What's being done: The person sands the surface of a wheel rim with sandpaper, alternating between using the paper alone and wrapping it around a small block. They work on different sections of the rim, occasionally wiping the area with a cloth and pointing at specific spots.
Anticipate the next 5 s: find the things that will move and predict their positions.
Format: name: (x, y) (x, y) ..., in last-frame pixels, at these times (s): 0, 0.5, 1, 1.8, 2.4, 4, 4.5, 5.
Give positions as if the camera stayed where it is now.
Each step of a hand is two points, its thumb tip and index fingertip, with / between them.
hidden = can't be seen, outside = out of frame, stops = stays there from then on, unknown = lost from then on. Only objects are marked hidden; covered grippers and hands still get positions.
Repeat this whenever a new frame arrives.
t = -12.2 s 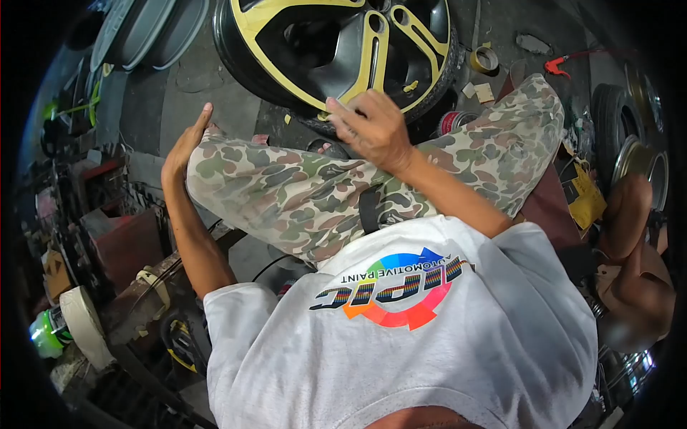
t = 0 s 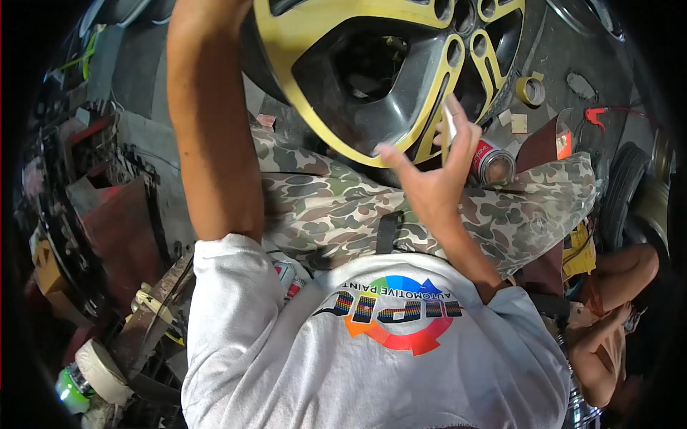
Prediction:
black wheel rim with yellow masking: hidden (409, 33) (422, 10) (422, 10) (422, 10) hidden hidden hidden
folded yellow sandpaper: hidden (499, 94) (514, 113) (521, 110) (486, 105) hidden hidden hidden

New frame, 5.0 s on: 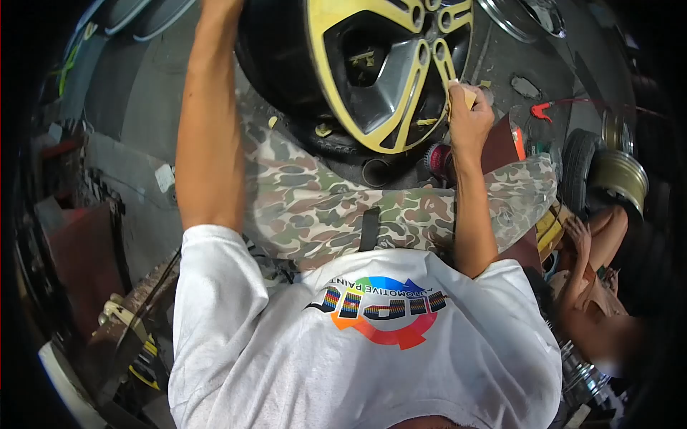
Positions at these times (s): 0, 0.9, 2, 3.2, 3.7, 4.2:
black wheel rim with yellow masking: hidden (389, 24) (410, 37) (410, 37) (389, 56) (380, 51)
folded yellow sandpaper: hidden (462, 65) (469, 102) (512, 124) (440, 102) (395, 72)

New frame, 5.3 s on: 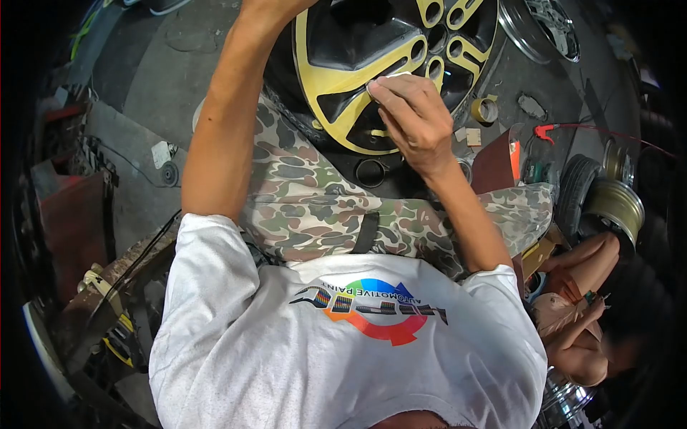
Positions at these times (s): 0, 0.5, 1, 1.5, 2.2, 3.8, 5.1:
black wheel rim with yellow masking: (395, 51) (395, 49) (396, 47) (375, 46) stops
folded yellow sandpaper: (386, 82) (394, 83) (394, 80) (395, 73) hidden (355, 97) (347, 106)
right hand: (391, 98)/(383, 83) (401, 92)/(396, 76) (399, 91)/(394, 76) (392, 91)/(385, 77) (387, 92)/(377, 79) (357, 119)/(343, 108) (343, 133)/(329, 128)

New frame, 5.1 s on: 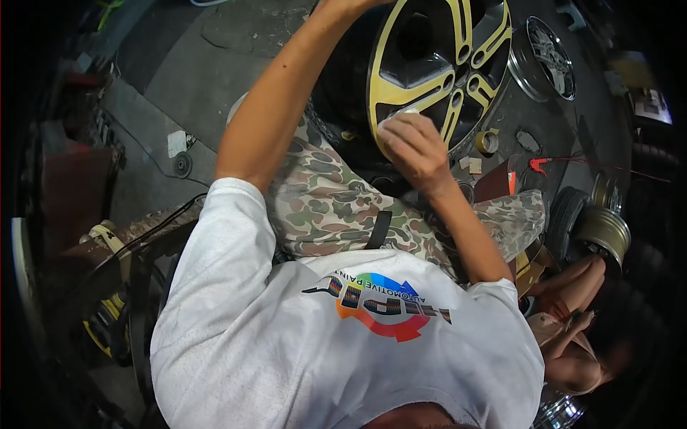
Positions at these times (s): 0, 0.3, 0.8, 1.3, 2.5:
folded yellow sandpaper: (399, 116) (403, 115) (424, 107) (444, 121) (398, 179)
right hand: (390, 139)/(384, 131) (392, 138)/(388, 129) (424, 117)/(424, 109) (444, 125)/(446, 117) (390, 173)/(389, 172)

